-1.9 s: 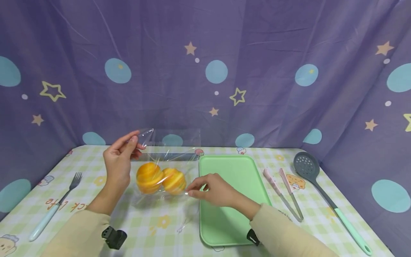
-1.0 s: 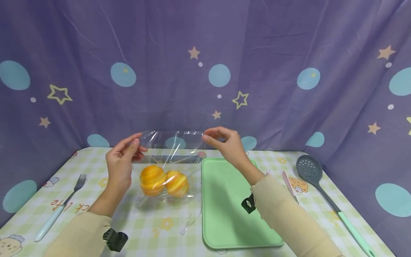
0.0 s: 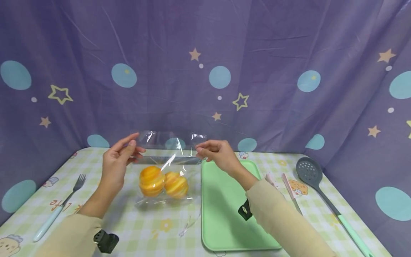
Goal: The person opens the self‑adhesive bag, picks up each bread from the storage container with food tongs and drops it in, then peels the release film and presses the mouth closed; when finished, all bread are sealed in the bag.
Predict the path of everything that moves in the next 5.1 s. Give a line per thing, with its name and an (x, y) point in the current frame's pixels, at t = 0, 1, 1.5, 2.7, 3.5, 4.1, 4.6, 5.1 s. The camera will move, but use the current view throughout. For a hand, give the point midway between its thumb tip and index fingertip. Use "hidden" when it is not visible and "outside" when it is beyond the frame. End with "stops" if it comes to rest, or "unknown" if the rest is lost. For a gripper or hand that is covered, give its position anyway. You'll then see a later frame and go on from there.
left hand: (133, 137) (134, 144) (134, 147) (135, 148) (132, 150) (135, 154) (135, 147) (137, 153)
right hand: (192, 150) (192, 152) (195, 154) (197, 153) (199, 156) (198, 155) (196, 155) (196, 152)

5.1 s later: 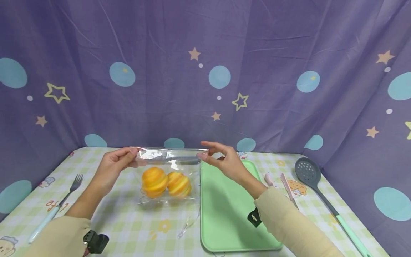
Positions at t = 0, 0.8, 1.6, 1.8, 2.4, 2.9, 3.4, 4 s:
left hand: (136, 153) (137, 144) (136, 144) (135, 145) (136, 148) (139, 146) (134, 146) (140, 144)
right hand: (196, 152) (195, 159) (156, 149) (144, 151) (142, 157) (145, 158) (162, 162) (173, 165)

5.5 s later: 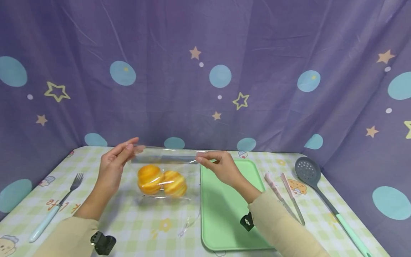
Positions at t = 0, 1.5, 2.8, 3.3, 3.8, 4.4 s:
clear plastic bag with two bread rolls: (165, 176) (155, 192) (155, 200) (153, 202) stops
left hand: (132, 143) (128, 152) (132, 163) (139, 169) (136, 195) (137, 189)
right hand: (192, 160) (179, 157) (181, 171) (164, 187) (164, 200) (167, 193)

